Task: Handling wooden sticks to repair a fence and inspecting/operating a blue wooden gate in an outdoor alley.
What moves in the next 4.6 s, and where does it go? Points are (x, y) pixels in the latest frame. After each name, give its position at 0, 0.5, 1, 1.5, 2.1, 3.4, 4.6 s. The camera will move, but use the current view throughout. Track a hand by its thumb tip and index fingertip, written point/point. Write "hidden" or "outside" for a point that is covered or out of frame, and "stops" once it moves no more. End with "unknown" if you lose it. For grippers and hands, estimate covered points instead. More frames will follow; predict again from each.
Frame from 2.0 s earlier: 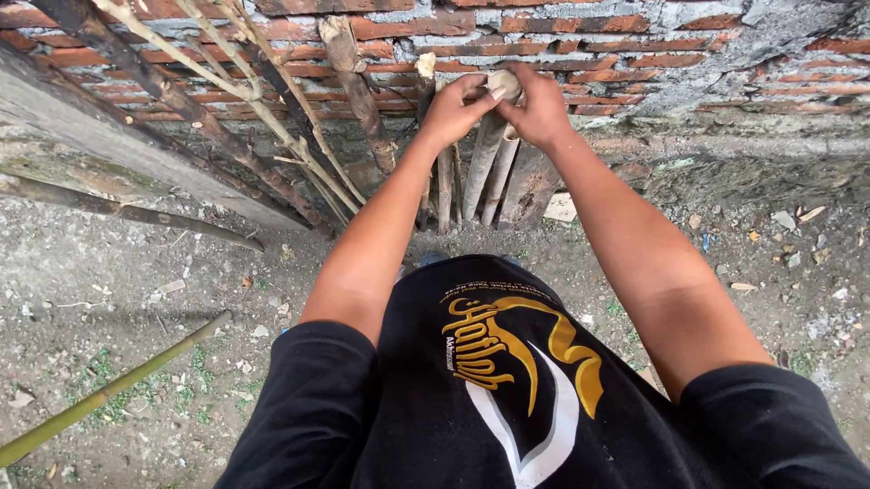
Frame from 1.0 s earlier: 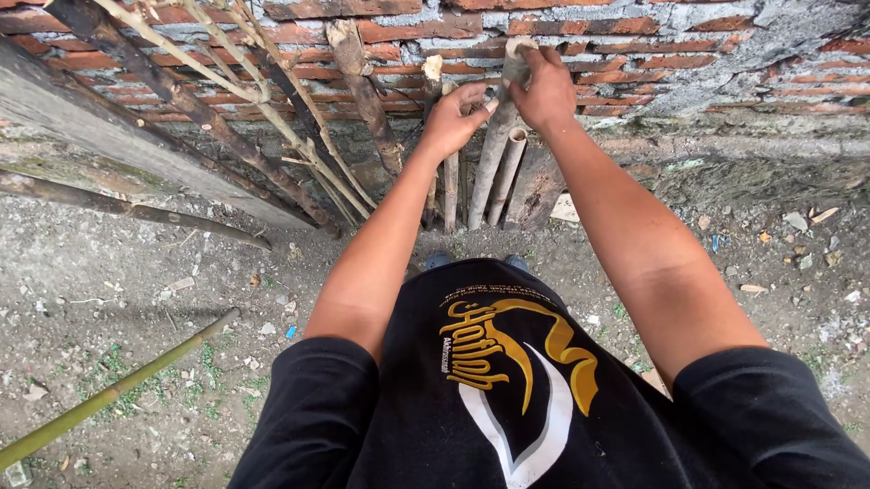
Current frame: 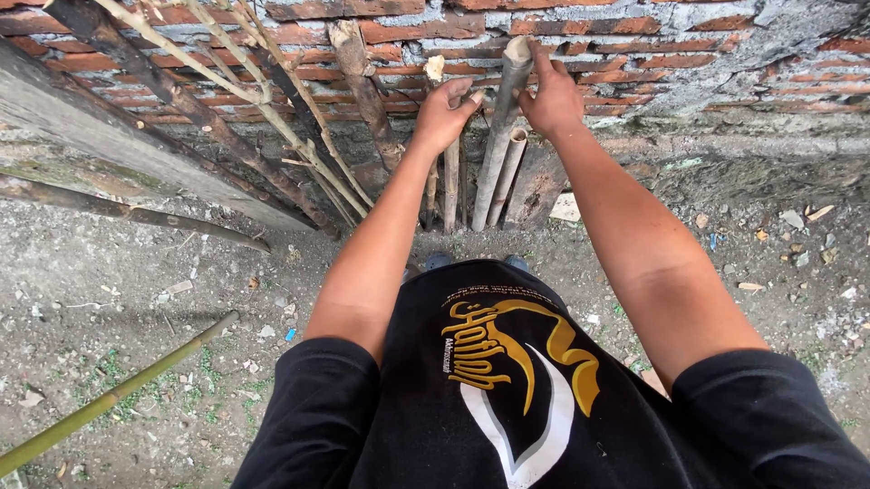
left hand: (481, 98)/(471, 80) (477, 105)/(466, 89) (462, 122)/(459, 112) (475, 146)/(474, 138) (490, 165)/(490, 158) (637, 277)/(635, 264) outside
right hand: (519, 96)/(531, 40) (516, 107)/(538, 44) (523, 126)/(544, 92) (523, 158)/(531, 177) (524, 184)/(526, 179) (662, 297)/(658, 305) outside

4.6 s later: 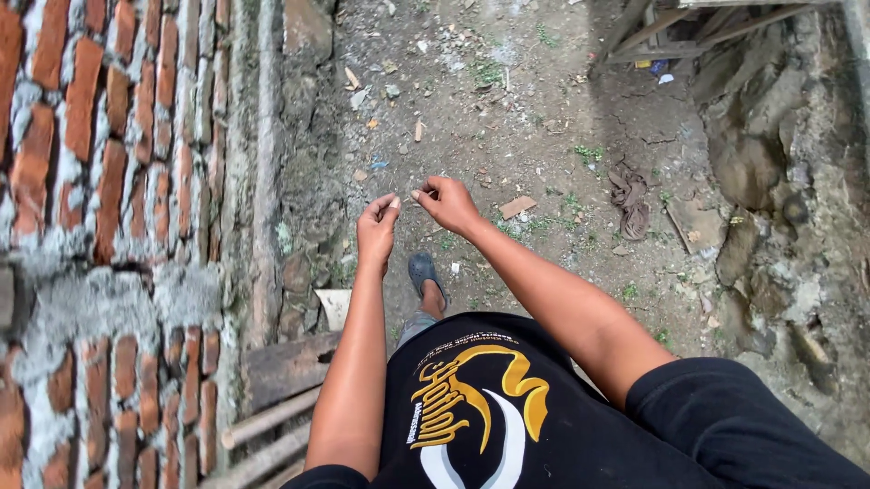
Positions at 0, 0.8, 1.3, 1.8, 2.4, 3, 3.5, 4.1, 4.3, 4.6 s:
left hand: (396, 201)/(394, 195) (419, 66)/(421, 65) outside outside outside outside outside outside outside outside
right hand: (414, 193)/(425, 194) (442, 64)/(450, 73) outside outside outside outside outside outside outside outside

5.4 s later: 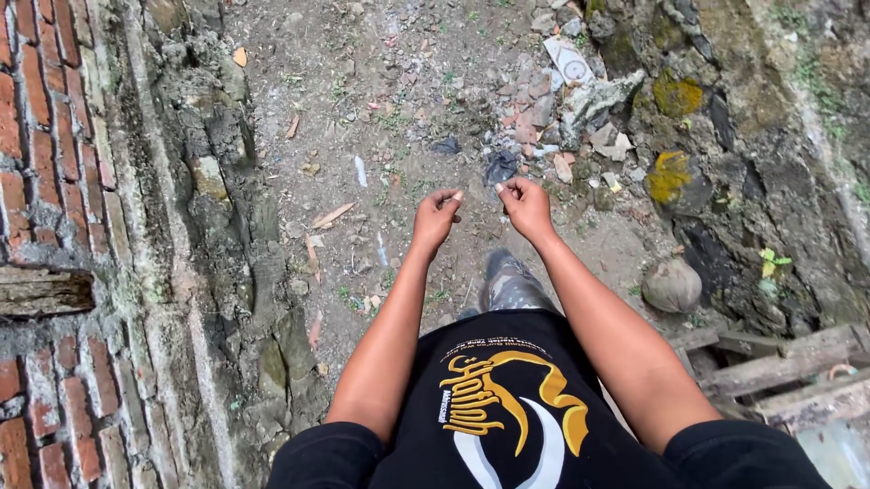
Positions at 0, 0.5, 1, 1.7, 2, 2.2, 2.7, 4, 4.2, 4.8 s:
left hand: (461, 196)/(459, 194) (431, 73)/(430, 78) outside outside outside outside outside outside outside outside
right hand: (498, 186)/(501, 193) (463, 56)/(468, 63) outside outside outside outside outside outside outside outside

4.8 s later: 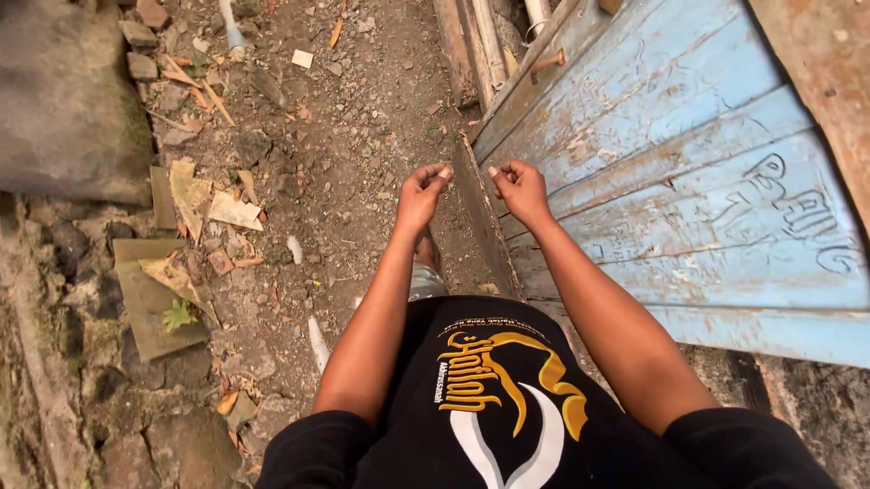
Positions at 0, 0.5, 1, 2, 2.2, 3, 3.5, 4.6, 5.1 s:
blue wooden door: (693, 183) (693, 183) (693, 183) (693, 183) (693, 183) (693, 183) (674, 302) (683, 284) (660, 266)
left hand: (446, 174)/(444, 168) (409, 48)/(412, 47) outside outside outside outside outside outside outside
right hand: (491, 170)/(494, 177) (448, 41)/(450, 51) outside outside outside outside outside/(807, 46) (714, 5)/(774, 61) (665, 64)/(677, 98)

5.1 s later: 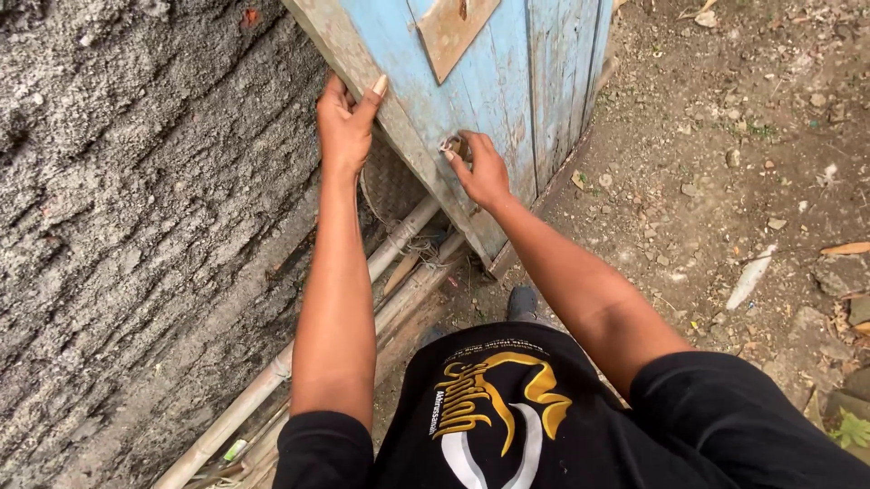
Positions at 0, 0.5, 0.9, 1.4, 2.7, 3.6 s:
blue wooden door: (483, 88) (478, 87) (475, 86) (473, 80) (476, 39) (476, 39)
left hand: (382, 83)/(369, 63) (372, 75)/(364, 64) (366, 73)/(355, 59) (359, 74)/(347, 72) (486, 97)/(453, 101) outside
right hand: (447, 155)/(460, 131) (447, 160)/(454, 135) (444, 169)/(448, 131) (461, 173)/(466, 141) (544, 115)/(539, 115) (622, 39)/(616, 45)

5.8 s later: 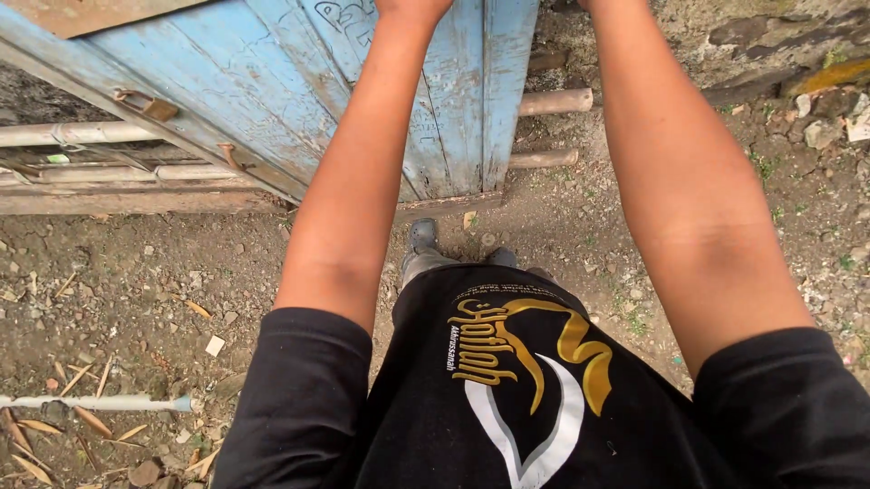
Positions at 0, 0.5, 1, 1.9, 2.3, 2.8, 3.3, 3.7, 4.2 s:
blue wooden door: (306, 61) (343, 66) (390, 71) outside outside outside outside outside outside

